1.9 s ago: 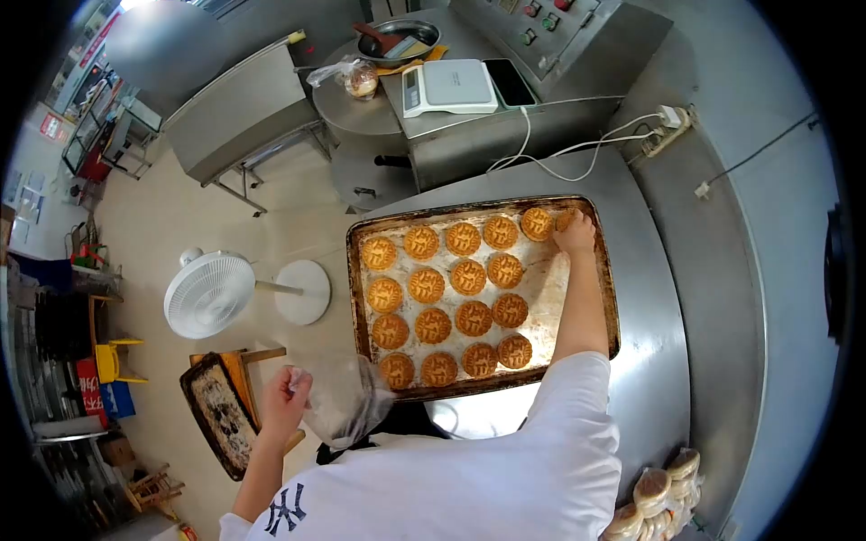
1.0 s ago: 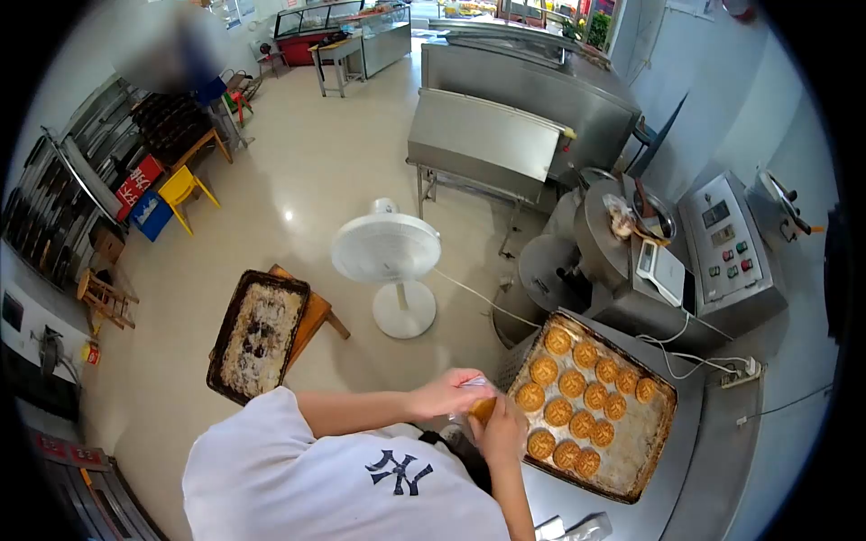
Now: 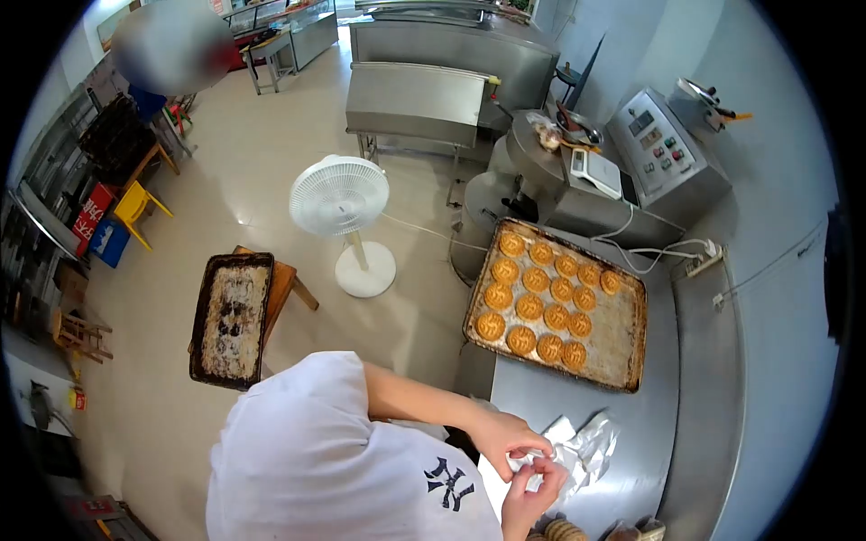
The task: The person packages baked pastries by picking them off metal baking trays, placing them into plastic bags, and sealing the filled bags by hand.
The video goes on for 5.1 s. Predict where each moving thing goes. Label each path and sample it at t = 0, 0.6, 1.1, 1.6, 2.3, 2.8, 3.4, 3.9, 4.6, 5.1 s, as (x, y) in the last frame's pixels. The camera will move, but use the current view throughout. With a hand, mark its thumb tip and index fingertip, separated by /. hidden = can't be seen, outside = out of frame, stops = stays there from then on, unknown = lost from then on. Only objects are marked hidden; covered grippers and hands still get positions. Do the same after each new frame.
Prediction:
small golden pastry: (484, 421) (529, 470) hidden hidden hidden (554, 458) (525, 499) (503, 526) outside outside
clear plastic bag: (528, 467) (546, 476) (557, 464) (568, 480) (551, 460) (546, 454) (528, 464) (504, 529) outside outside
left hand: (511, 474)/(538, 462) (584, 477)/(567, 479) (575, 450)/(576, 444) (567, 447)/(562, 438) (557, 466)/(561, 465) (567, 465)/(568, 464) (573, 465)/(579, 464) (541, 483)/(543, 484) (534, 434)/(541, 431) (548, 454)/(545, 454)
right hand: (531, 465)/(532, 465) (576, 484)/(582, 479) (605, 458)/(598, 441) (602, 482)/(593, 488) (591, 456)/(585, 470) (555, 474)/(548, 486) (569, 473)/(573, 467) outside outside (581, 470)/(581, 474)

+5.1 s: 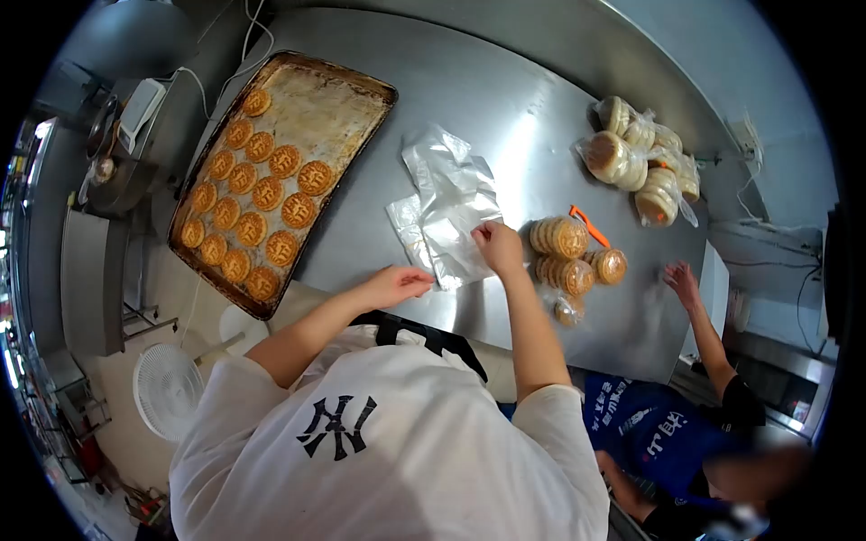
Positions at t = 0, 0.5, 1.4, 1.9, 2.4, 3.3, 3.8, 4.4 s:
clear plastic bag: (463, 230) (453, 286) (322, 320) (271, 365) (208, 361) (115, 380) (197, 362) (202, 353)
stack of golden mooncakes: (212, 250) (212, 250) (212, 250) (212, 250) (212, 250) (212, 250) (253, 277) (259, 267)
left hand: (426, 292)/(428, 283) (478, 239)/(476, 233) (296, 332)/(306, 328) (258, 377)/(244, 359) (211, 385)/(211, 380) (130, 411)/(125, 411) (189, 382)/(195, 381) (171, 369)/(175, 365)
right hand: (477, 232)/(484, 229) (456, 305)/(456, 311) (357, 318)/(348, 319) (247, 361)/(256, 359) (199, 374)/(211, 379) (130, 350)/(118, 337) (241, 309)/(227, 272) (247, 291)/(239, 256)

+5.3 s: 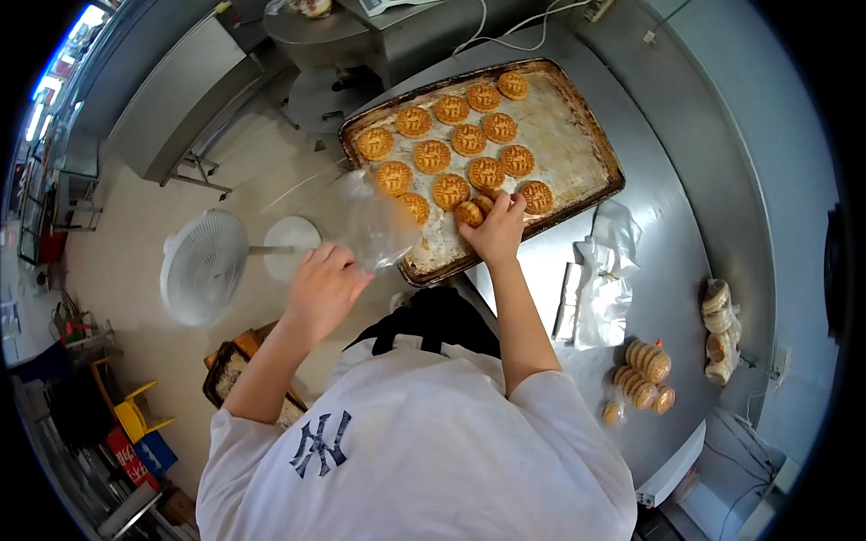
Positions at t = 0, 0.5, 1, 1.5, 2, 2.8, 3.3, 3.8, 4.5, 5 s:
clear plastic bag: (368, 223) (395, 233) (350, 287) (334, 300) (352, 269) (430, 312) (579, 330) (590, 340) (595, 332) (566, 328)
stack of golden mooncakes: (479, 211) (486, 227) (372, 238) (335, 303) (350, 273) (413, 299) (494, 320) (548, 334) (541, 326) (536, 322)
stack of golden mooncakes: (451, 192) (451, 192) (451, 192) (454, 190) (487, 169) (517, 221) (562, 318) (571, 322) (574, 318) hidden
left hand: (359, 276)/(352, 272) (365, 272)/(357, 267) (375, 345)/(385, 349) (301, 312)/(313, 308) (302, 302)/(314, 298) (438, 349)/(460, 323) (579, 357)/(590, 345) (553, 364)/(565, 348) (579, 350)/(576, 344) (576, 320)/(576, 319)
right hand: (467, 220)/(504, 191) (469, 247)/(497, 186) (345, 265)/(372, 206) (436, 203)/(447, 174) (477, 170)/(508, 159) (501, 243)/(538, 219) (548, 334)/(555, 334) (619, 326)/(612, 329) (582, 352)/(581, 345) (574, 319)/(579, 318)

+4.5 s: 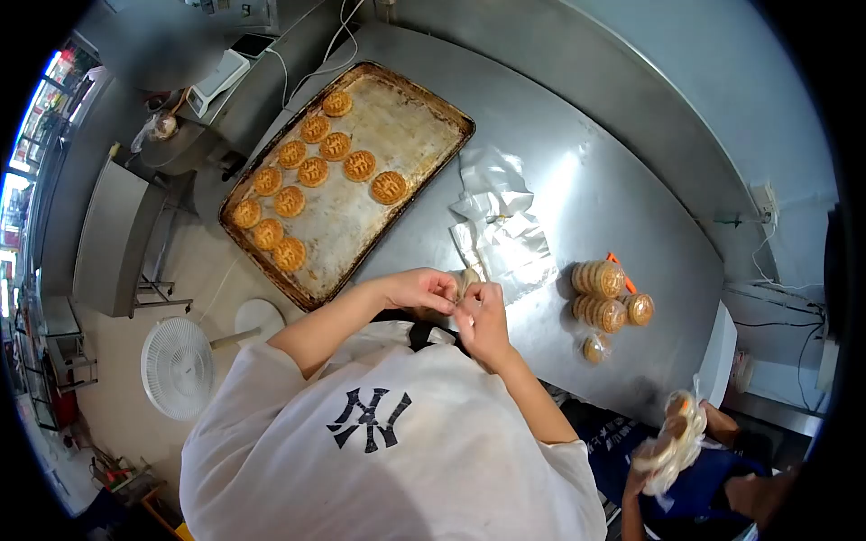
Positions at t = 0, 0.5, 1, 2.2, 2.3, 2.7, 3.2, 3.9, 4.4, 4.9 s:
clear plastic bag: (463, 287) (448, 295) (450, 286) (448, 275) (430, 286) (440, 282) (456, 280) (452, 282) (458, 278) (449, 285)
stack of golden mooncakes: (444, 303) (444, 300) (447, 295) (448, 283) (428, 295) (439, 306) (448, 300) (444, 301) (450, 304) (442, 308)
stack of golden mooncakes: (467, 279) hidden hidden hidden hidden (448, 261) (467, 260) (465, 262) (467, 258) (457, 264)
left hand: (453, 312)/(448, 307) (448, 283)/(446, 282) (445, 281)/(440, 281) (441, 266)/(437, 265) (429, 268)/(427, 269) (426, 276)/(424, 281) (445, 273)/(440, 272) (438, 273)/(435, 271) (445, 257)/(451, 266) (444, 289)/(442, 284)
right hand: (456, 313)/(455, 306) (458, 282)/(465, 277) (447, 272)/(454, 271) (446, 255)/(449, 245) (438, 260)/(441, 261) (439, 280)/(444, 286) (456, 273)/(456, 279) (455, 281)/(459, 282) (448, 281)/(449, 273) (444, 291)/(449, 284)

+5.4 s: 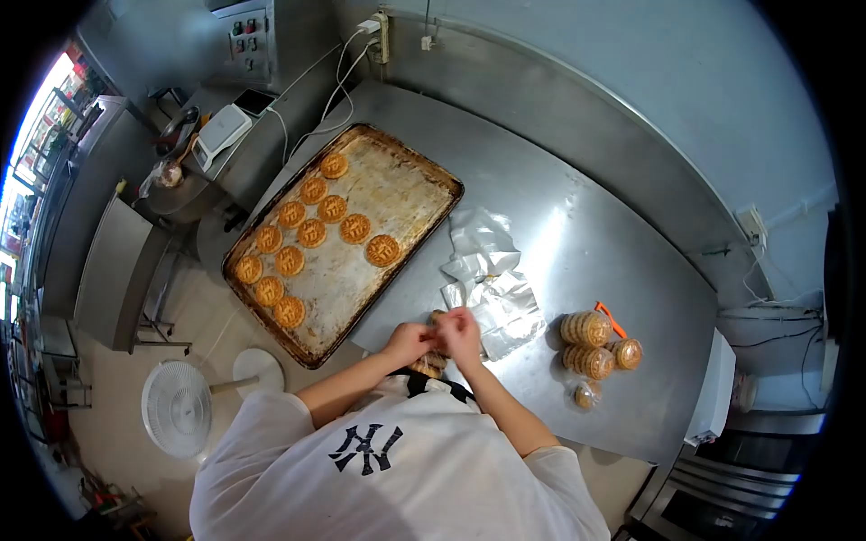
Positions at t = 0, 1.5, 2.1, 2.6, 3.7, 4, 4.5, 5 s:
clear plastic bag: (433, 346) (437, 344) (438, 346) (467, 313) (546, 194) stops
stack of golden mooncakes: (429, 364) (431, 362) (433, 364) (469, 333) (545, 208) stops
stack of golden mooncakes: (441, 321) (445, 320) (445, 322) (465, 294) (546, 179) stops
clear plastic bag: hidden hidden hidden hidden (502, 309) (500, 343) (510, 362) (399, 338)
left hand: (436, 339)/(436, 339) (431, 339)/(429, 334) (425, 353)/(419, 349) (452, 291)/(461, 297) (483, 341)/(483, 336) (510, 267)/(516, 286) (503, 330)/(506, 336) (383, 367)/(386, 369)
right hand: (442, 319)/(445, 319) (438, 339)/(439, 335) (444, 342)/(446, 331) (469, 308)/(480, 294) (510, 305)/(512, 306) (477, 360)/(476, 357) (507, 338)/(499, 325) (416, 381)/(411, 381)

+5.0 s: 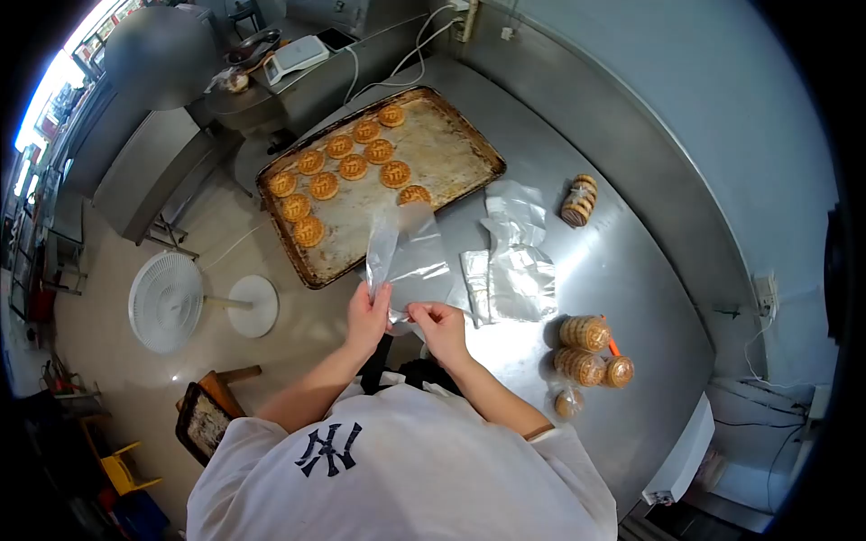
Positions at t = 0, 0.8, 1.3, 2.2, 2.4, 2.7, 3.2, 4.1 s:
clear plastic bag: (409, 260) (314, 313) (228, 280) (248, 288) (256, 275) (294, 268) (306, 267) (289, 240)
stack of golden mooncakes: (414, 199) (414, 199) (414, 199) (411, 193) (386, 167) (391, 169) (372, 155) (362, 133)
left hand: (385, 282)/(386, 287) (295, 304)/(298, 307) (188, 259)/(191, 260) (197, 297)/(204, 299) (197, 282)/(203, 282) (222, 272)/(230, 273) (233, 267)/(238, 271) (230, 227)/(228, 239)
right hand: (411, 307)/(407, 308) (317, 307)/(326, 314) (275, 298)/(282, 301) (388, 198)/(406, 166) (363, 167)/(386, 137) (369, 164)/(393, 150) (356, 149)/(376, 137) (327, 124)/(349, 104)

